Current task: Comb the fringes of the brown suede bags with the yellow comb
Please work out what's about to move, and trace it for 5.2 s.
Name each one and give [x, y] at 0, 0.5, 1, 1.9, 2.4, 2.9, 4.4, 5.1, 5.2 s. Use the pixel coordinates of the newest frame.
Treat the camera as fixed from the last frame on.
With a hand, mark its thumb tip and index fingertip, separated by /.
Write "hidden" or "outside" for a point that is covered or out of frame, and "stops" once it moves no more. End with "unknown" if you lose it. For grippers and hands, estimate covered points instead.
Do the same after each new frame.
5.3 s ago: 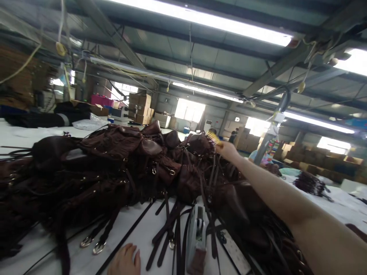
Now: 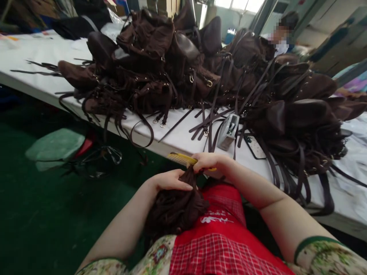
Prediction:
yellow comb: [190, 160] [195, 154] [179, 177] [194, 170] [185, 183] [187, 181] [183, 177] [182, 161] [183, 157]
brown suede fringed bag: [175, 208] [175, 204] [183, 210] [177, 206] [182, 208] [185, 211] [164, 198] [175, 200] [176, 198]
left hand: [192, 187]/[197, 187] [188, 183]/[192, 182] [201, 192]/[205, 201] [189, 188]/[192, 191] [200, 200]/[202, 205] [198, 200]/[200, 202] unknown
right hand: [195, 170]/[192, 171] [197, 159]/[195, 164] [184, 182]/[186, 180] [199, 176]/[200, 181] [190, 184]/[193, 186] [191, 181]/[195, 185] [186, 190]/[184, 188] [189, 173]/[183, 172] [190, 170]/[184, 168]

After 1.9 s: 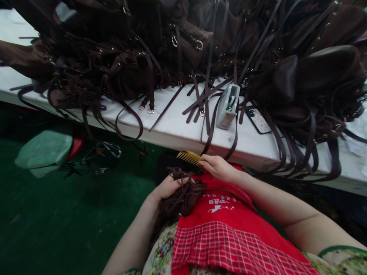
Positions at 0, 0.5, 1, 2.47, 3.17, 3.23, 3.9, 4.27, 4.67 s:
yellow comb: [193, 159] [186, 172] [188, 168] [182, 166] [177, 152] [178, 147] [188, 146] [183, 167] [191, 153]
brown suede fringed bag: [179, 199] [184, 202] [188, 204] [165, 191] [177, 193] [177, 191] [178, 191] [173, 192] [173, 189]
left hand: [189, 179]/[193, 180] [203, 192]/[206, 195] [201, 191]/[203, 192] unknown
right hand: [199, 164]/[201, 168] [191, 173]/[195, 173] [193, 168]/[197, 171] [187, 179]/[185, 178] [187, 163]/[181, 162] [188, 159]/[181, 158] [193, 155]/[194, 156] [190, 170]/[192, 168] [195, 155]/[199, 157]

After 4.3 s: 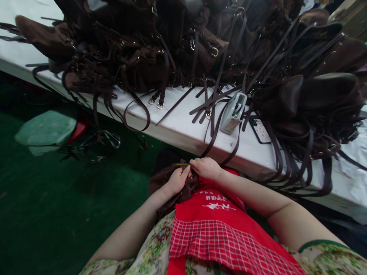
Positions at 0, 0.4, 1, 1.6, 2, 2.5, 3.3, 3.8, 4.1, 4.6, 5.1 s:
yellow comb: [183, 164] [193, 152] [189, 169] [192, 161] [200, 159] [194, 166] [190, 150] [171, 163] [194, 144] [188, 149] [183, 144]
brown suede fringed bag: [172, 186] [173, 183] [170, 182] [170, 181] [168, 179] [168, 181] [175, 177] [171, 185] [172, 170] [177, 176] [170, 178]
left hand: [191, 167]/[189, 179] [196, 174]/[194, 182] [193, 173]/[196, 180] [192, 172]/[192, 180] [193, 175]/[193, 182] [200, 180]/[197, 183] [207, 198]/[205, 198] [206, 202]/[203, 202] [182, 206]/[185, 201] [169, 172]/[158, 165] [150, 160]/[158, 163]
right hand: [191, 168]/[192, 167] [197, 154]/[199, 157] [194, 171]/[197, 172] [196, 163]/[199, 163] [206, 161]/[208, 165] [200, 169]/[202, 170] [190, 163]/[189, 156] [180, 167]/[179, 165] [189, 150]/[194, 149] [185, 163]/[184, 156] [182, 162]/[177, 152]

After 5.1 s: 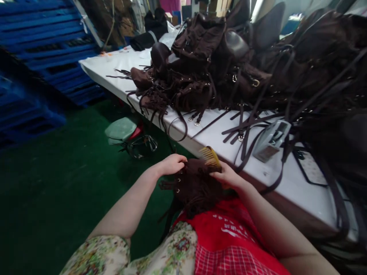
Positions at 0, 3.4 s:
yellow comb: [212, 159] [225, 173]
brown suede fringed bag: [195, 187] [204, 204]
left hand: [182, 167]/[187, 170] [217, 208]/[230, 197]
right hand: [209, 175]/[206, 165] [221, 167]/[217, 177]

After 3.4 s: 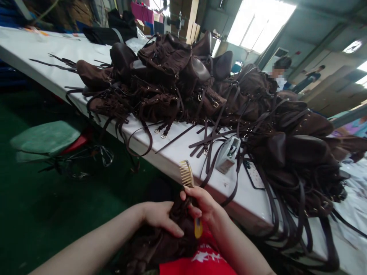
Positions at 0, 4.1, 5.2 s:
yellow comb: [191, 195] [182, 175] [183, 196]
right hand: [187, 189]/[183, 200] [184, 181]/[185, 189] [187, 199]/[191, 203]

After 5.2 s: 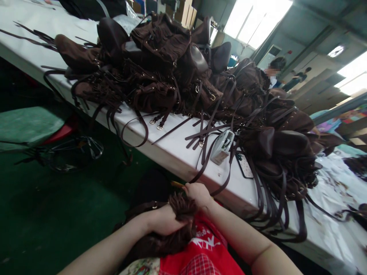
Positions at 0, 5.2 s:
yellow comb: [180, 186] [236, 150]
right hand: [184, 188]/[187, 192] [234, 157]/[233, 157]

